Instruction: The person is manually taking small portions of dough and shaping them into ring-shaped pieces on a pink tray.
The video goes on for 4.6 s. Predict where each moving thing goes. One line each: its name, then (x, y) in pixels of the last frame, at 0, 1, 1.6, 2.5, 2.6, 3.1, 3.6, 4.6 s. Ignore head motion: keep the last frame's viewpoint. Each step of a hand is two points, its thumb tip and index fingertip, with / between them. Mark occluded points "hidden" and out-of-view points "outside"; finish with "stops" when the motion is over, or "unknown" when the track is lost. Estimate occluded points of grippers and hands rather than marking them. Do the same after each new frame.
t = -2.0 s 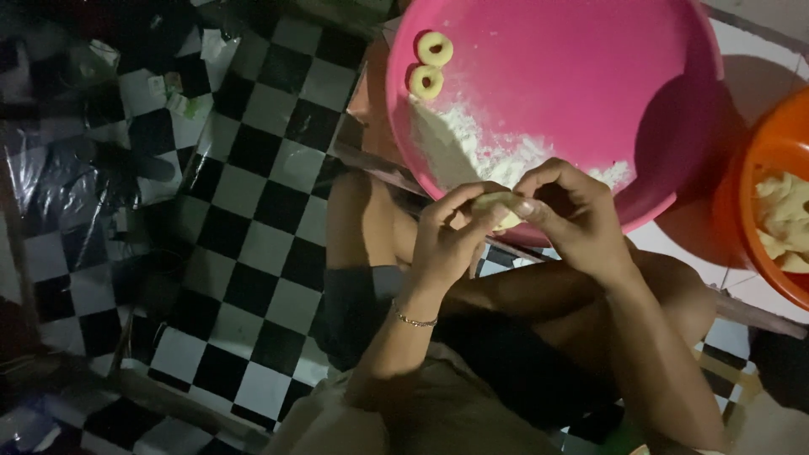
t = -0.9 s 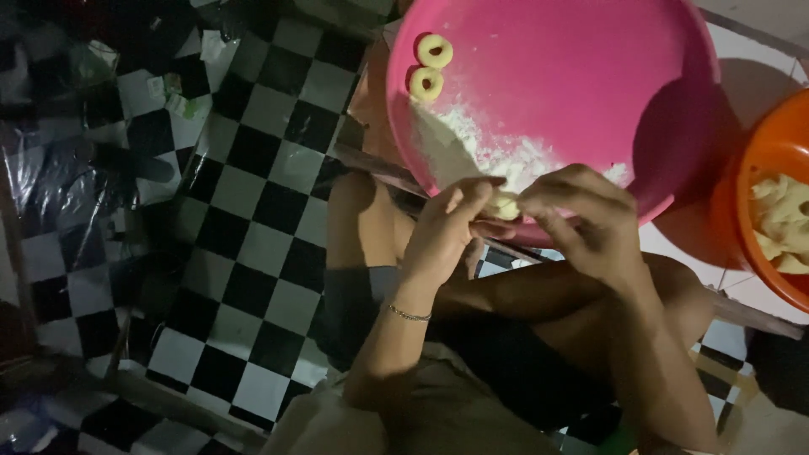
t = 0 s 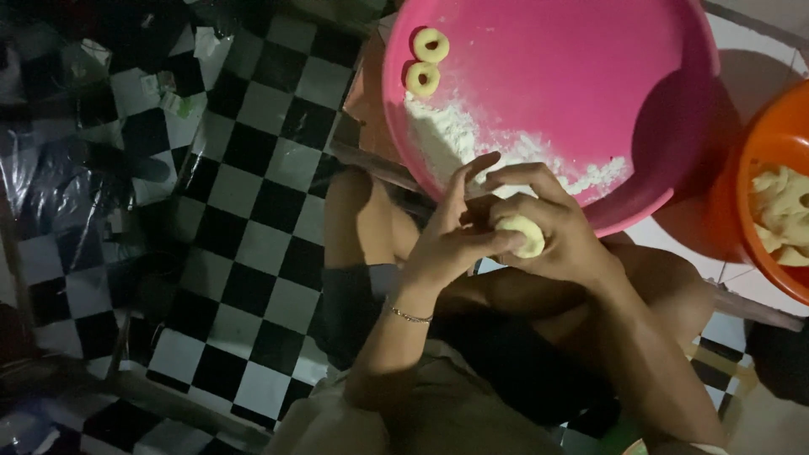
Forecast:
left hand: (521, 245)/(491, 151) (522, 234)/(482, 141) (525, 240)/(497, 148) (512, 229)/(476, 143) (511, 225)/(477, 145) (523, 231)/(489, 149) (520, 239)/(491, 145) (521, 244)/(497, 155)
right hand: (486, 244)/(488, 217) (477, 243)/(484, 217) (482, 226)/(491, 214) (480, 235)/(483, 211) (483, 230)/(492, 215) (479, 227)/(490, 213) (477, 248)/(478, 216) (475, 239)/(488, 223)

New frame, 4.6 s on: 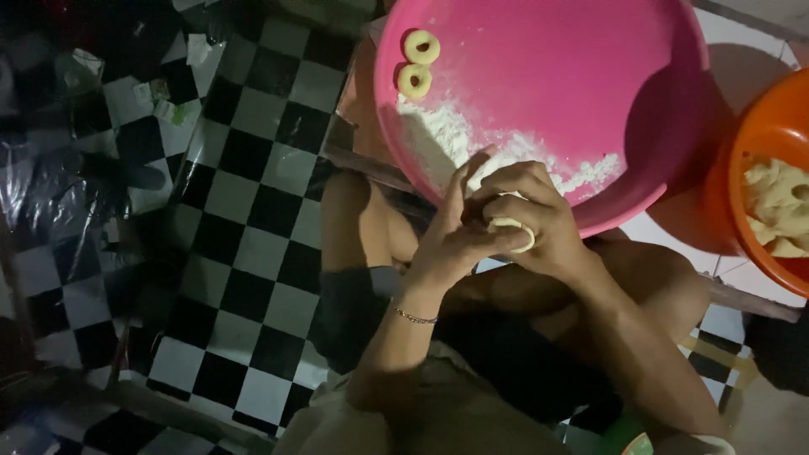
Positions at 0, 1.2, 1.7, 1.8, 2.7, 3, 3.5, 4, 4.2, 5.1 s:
left hand: (517, 241)/(492, 152) (517, 238)/(493, 150) (512, 225)/(482, 140) (513, 232)/(485, 147) (514, 242)/(480, 139) (512, 241)/(477, 141) (502, 249)/(481, 146) (509, 247)/(485, 144) (511, 248)/(489, 144) (515, 243)/(478, 132)
right hand: (471, 237)/(485, 221) (473, 233)/(486, 217) (468, 229)/(480, 207) (470, 229)/(481, 207) (481, 242)/(492, 227) (474, 247)/(484, 231) (474, 255)/(486, 240) (473, 242)/(484, 224) (473, 242)/(483, 228) (480, 248)/(492, 234)

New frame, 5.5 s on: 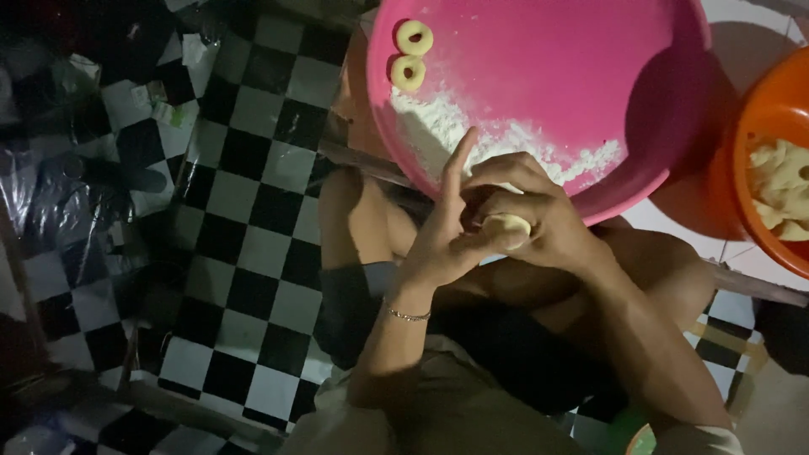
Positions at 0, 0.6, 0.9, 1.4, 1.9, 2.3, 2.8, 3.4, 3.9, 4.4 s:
left hand: (522, 236)/(474, 124) (506, 239)/(470, 134) (511, 230)/(471, 136) (507, 245)/(474, 140) (502, 249)/(477, 143) (506, 248)/(476, 139) (518, 245)/(477, 132) (520, 255)/(482, 136) (518, 227)/(476, 134) (518, 238)/(483, 141)

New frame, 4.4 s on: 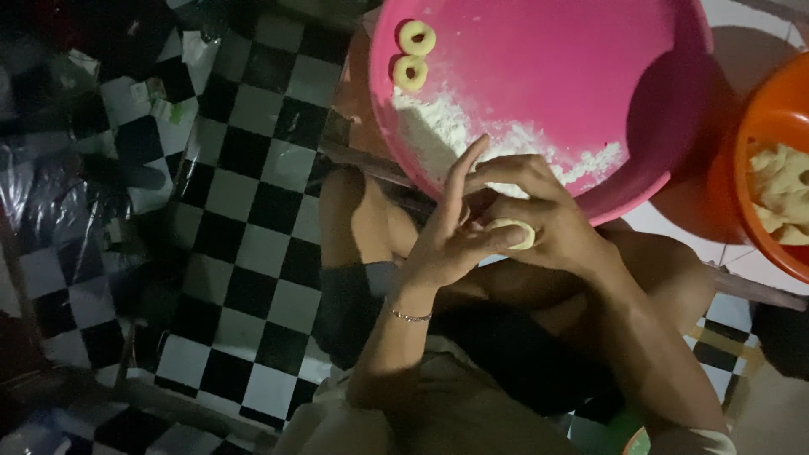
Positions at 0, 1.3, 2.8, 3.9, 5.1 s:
small pale yellow dough piece: (511, 235) (527, 225) (517, 218) (504, 238) (512, 242)
left hand: (518, 236)/(483, 138) (517, 237)/(487, 141) (535, 229)/(488, 135) (490, 255)/(480, 144) (510, 251)/(480, 143)
right hand: (472, 236)/(484, 219) (483, 230)/(497, 217) (482, 207)/(498, 209) (476, 275)/(469, 215) (476, 249)/(486, 235)

